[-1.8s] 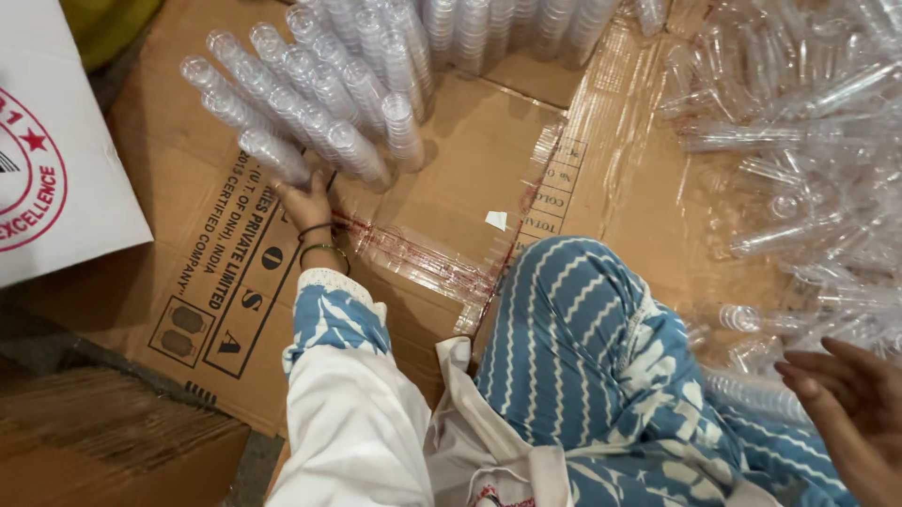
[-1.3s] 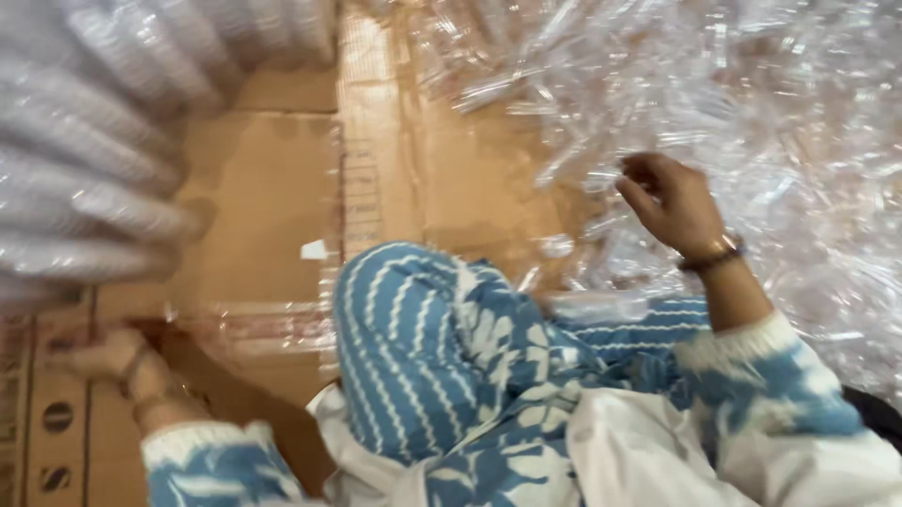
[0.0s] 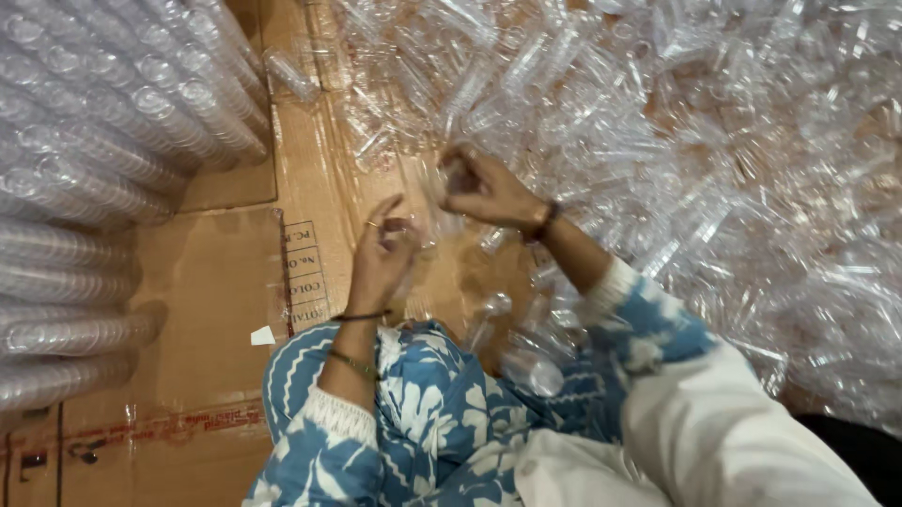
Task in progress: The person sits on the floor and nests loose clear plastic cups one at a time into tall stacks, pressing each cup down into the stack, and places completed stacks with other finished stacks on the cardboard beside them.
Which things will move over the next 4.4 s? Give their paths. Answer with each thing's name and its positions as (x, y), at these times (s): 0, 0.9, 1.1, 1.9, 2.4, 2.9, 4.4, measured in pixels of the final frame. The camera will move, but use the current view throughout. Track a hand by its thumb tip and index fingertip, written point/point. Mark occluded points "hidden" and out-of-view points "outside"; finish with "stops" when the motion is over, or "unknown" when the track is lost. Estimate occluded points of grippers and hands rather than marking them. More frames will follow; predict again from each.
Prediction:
short stack of clear cups: (413, 253) (517, 405) (521, 412) (412, 392) (429, 341) (515, 329) (498, 316)
stack of nested clear cups: (533, 369) (533, 369) (533, 369) (533, 369) (496, 359) (470, 353) (498, 385)
left hand: (415, 232)/(404, 204) (522, 393)/(517, 343) (523, 397)/(526, 382) (388, 368)/(410, 363) (426, 312)/(432, 317) (507, 314)/(489, 317) (548, 293)/(527, 191)
right hand: (443, 207)/(439, 166) (550, 415)/(563, 352) (556, 423)/(570, 362) (580, 399)/(585, 344) (534, 394)/(525, 339) (491, 383)/(500, 356) (602, 312)/(624, 248)

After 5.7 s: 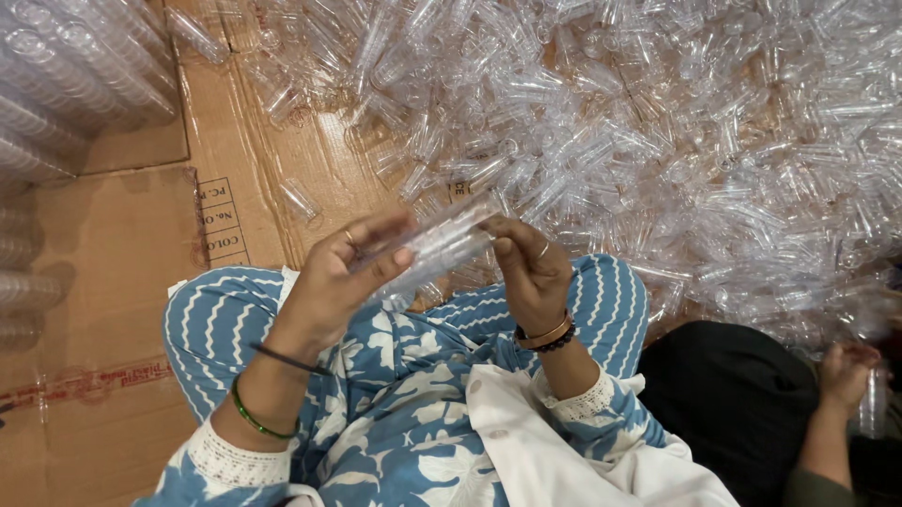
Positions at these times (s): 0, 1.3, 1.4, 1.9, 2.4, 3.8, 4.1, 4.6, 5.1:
short stack of clear cups: (430, 246) (347, 218) (363, 229) (389, 260) (281, 298) (296, 227) (354, 244) (348, 296) (283, 257)
clear plastic cup: hidden (410, 294) (407, 314) hidden hidden hidden hidden hidden hidden
left hand: (411, 266)/(409, 223) (332, 207)/(295, 154) (357, 211)/(310, 160) (412, 262)/(368, 204) (259, 267)/(273, 229) (232, 177)/(267, 159) (305, 204)/(332, 181) (342, 255)/(349, 222) (232, 210)/(286, 214)
right hand: (501, 244)/(492, 229) (434, 287)/(421, 257) (418, 290)/(409, 258) (414, 201)/(400, 202) (446, 251)/(460, 211) (368, 297)/(367, 252) (362, 254)/(381, 211) (483, 152)/(454, 152) (394, 308)/(387, 289)

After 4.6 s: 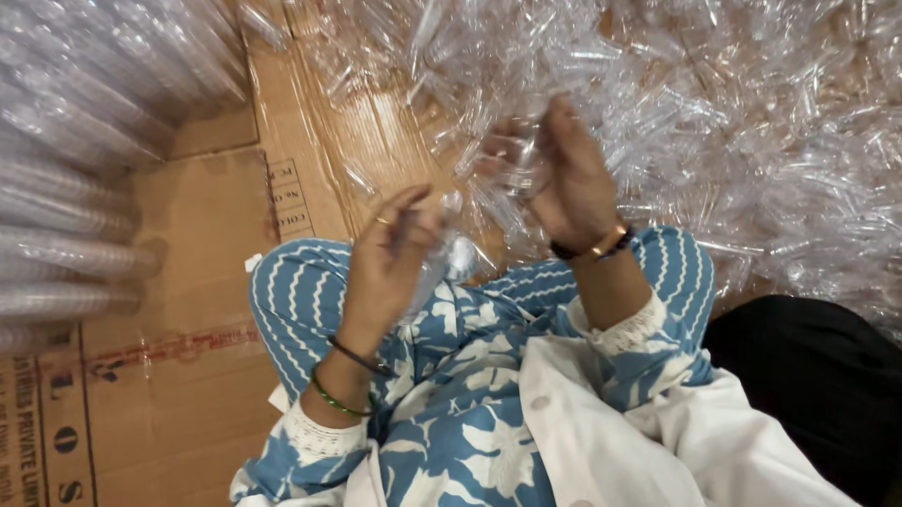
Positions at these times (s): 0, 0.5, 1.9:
short stack of clear cups: (423, 261) (353, 230) (349, 229)
left hand: (420, 220)/(422, 191) (308, 185)/(355, 188) (354, 179)/(351, 160)
right hand: (557, 116)/(525, 118) (458, 277)/(451, 259) (431, 184)/(435, 176)

